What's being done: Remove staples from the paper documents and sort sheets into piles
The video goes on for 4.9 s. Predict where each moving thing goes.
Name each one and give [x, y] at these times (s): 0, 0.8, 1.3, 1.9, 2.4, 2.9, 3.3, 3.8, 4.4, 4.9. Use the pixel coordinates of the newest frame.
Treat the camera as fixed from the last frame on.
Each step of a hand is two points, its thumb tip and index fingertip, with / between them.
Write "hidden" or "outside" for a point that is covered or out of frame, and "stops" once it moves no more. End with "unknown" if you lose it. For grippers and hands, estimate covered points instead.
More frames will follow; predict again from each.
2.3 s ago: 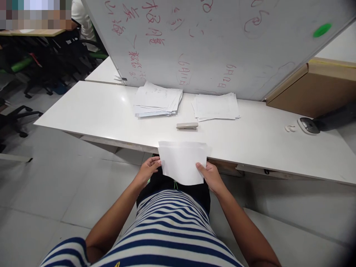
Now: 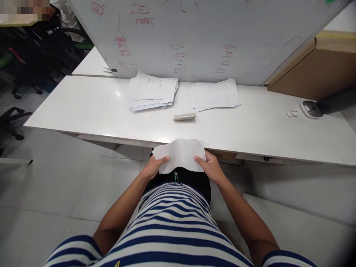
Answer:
blank white paper sheets: [180, 155] [184, 127] [213, 140] [210, 141] [207, 142] [207, 141] [214, 146] [208, 147] [210, 138] [212, 94]
left hand: [169, 156]/[168, 152] [173, 129]/[172, 129] [188, 117]/[190, 112] [192, 106]/[195, 111] [195, 110]/[196, 109] [196, 111]/[198, 108] [183, 99]/[183, 93] [178, 122]/[175, 113] stops
right hand: [195, 156]/[193, 152] [196, 133]/[195, 131] [224, 151]/[225, 151] [217, 155]/[218, 151] [213, 156]/[214, 152] [214, 155]/[213, 153] [227, 157]/[227, 154] [221, 155]/[222, 153] [224, 146]/[226, 145] [225, 97]/[225, 96]

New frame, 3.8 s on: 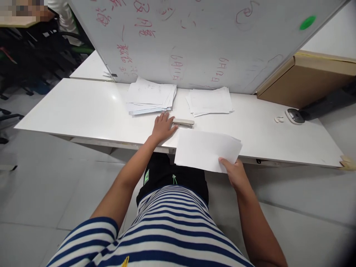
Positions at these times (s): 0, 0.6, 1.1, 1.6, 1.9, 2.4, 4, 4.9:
blank white paper sheets: [206, 150] [208, 141] [208, 100] stops
paper sheets with sparse text: hidden hidden hidden hidden hidden [152, 93] [133, 79] [172, 126]
left hand: [177, 126]/[174, 117] [176, 125]/[175, 118] [177, 125]/[174, 118] [176, 125]/[174, 119] [176, 125]/[174, 118] [164, 101]/[159, 95] [131, 83]/[129, 86] [185, 141]/[183, 137]
right hand: [218, 157]/[219, 156] [221, 149]/[222, 147] [221, 103]/[220, 102] [219, 100]/[233, 89] [211, 123]/[216, 115] [209, 130]/[213, 124] [209, 130]/[214, 124] [185, 140]/[185, 134]

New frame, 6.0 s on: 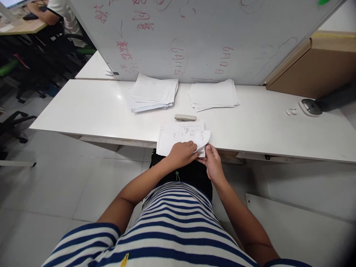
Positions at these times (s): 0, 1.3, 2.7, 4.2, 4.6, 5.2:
paper sheets with sparse text: [181, 137] [181, 143] [196, 147] [191, 126] [190, 126] [188, 125]
left hand: [198, 153]/[193, 151] [156, 147]/[159, 151] [168, 151]/[171, 162] [176, 128]/[175, 121] [178, 129]/[177, 124] [176, 127]/[175, 125]
right hand: [207, 146]/[206, 142] [200, 150]/[200, 156] [216, 155]/[213, 154] [200, 129]/[202, 121] [198, 131]/[199, 126] [197, 132]/[197, 129]

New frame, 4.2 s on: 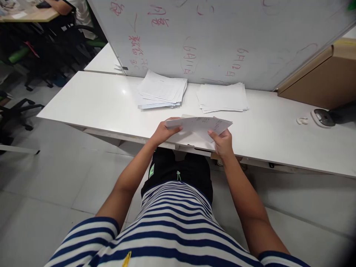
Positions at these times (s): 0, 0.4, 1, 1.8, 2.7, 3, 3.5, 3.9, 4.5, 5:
paper sheets with sparse text: [198, 128] [198, 127] [195, 126] [218, 143] [215, 143] [227, 142] [220, 135] [220, 135] [223, 134] [221, 94]
beige stapler: [190, 116] [190, 116] [194, 119] [197, 121] [196, 122] [192, 120] stops
left hand: [183, 128]/[182, 121] [185, 129]/[184, 124] [183, 128]/[182, 125] [204, 118]/[206, 112] [204, 120]/[207, 115] [194, 119]/[193, 109] [182, 126]/[178, 117] stops
right hand: [208, 131]/[209, 123] [205, 133]/[206, 128] [204, 134]/[203, 131] [228, 153]/[230, 150] [225, 152]/[226, 149] [234, 152]/[236, 150] [229, 145]/[231, 143] [228, 145]/[231, 143] [232, 145]/[234, 144] [231, 92]/[233, 93]

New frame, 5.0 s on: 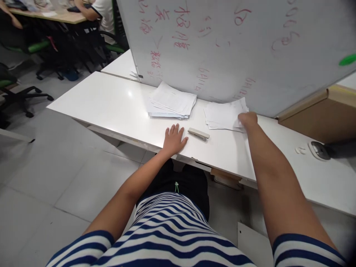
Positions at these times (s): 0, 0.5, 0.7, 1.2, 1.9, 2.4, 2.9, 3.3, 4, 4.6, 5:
paper sheets with printed table: hidden hidden hidden [173, 95] [174, 97] [174, 97] [175, 97] [175, 96] [183, 103] [186, 152] [187, 163]
left hand: [187, 138]/[184, 128] [183, 132]/[180, 126] [181, 111]/[179, 106] [181, 109]/[178, 108] [183, 113]/[179, 103] [182, 110]/[177, 109] [182, 110]/[180, 105] [183, 112]/[178, 107] [181, 106]/[180, 106] [186, 178]/[188, 172] [167, 160]/[167, 160]
right hand: [237, 113]/[238, 114] [237, 133]/[248, 119] [228, 149]/[228, 139] [226, 149]/[225, 141] [226, 149]/[225, 141] [226, 149]/[226, 141] [227, 149]/[225, 141] [227, 149]/[226, 141] [228, 147]/[226, 140] [196, 163]/[194, 161] [203, 171]/[199, 168]

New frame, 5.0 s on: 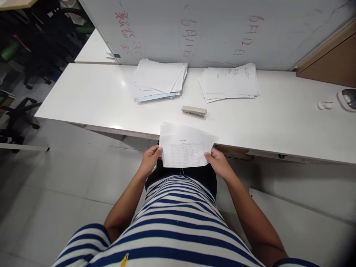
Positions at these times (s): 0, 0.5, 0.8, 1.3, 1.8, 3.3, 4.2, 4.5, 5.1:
paper sheets with printed table: [186, 146] [190, 145] [192, 145] [191, 146] [194, 136] [206, 137] [206, 138] [231, 139] [224, 134]
left hand: [163, 147]/[165, 147] [166, 147]/[160, 152] [168, 150]/[169, 147] [175, 153]/[172, 144] [173, 145]/[172, 141] [167, 124]/[167, 117] [167, 125]/[166, 117] [189, 117]/[189, 104] [198, 119]/[205, 109]
right hand: [204, 152]/[200, 148] [212, 150]/[209, 145] [215, 149]/[211, 145] [212, 149]/[212, 148] [211, 146]/[211, 142] [217, 142]/[219, 135] [217, 144]/[219, 139] [242, 145]/[244, 142] [237, 139]/[238, 136]

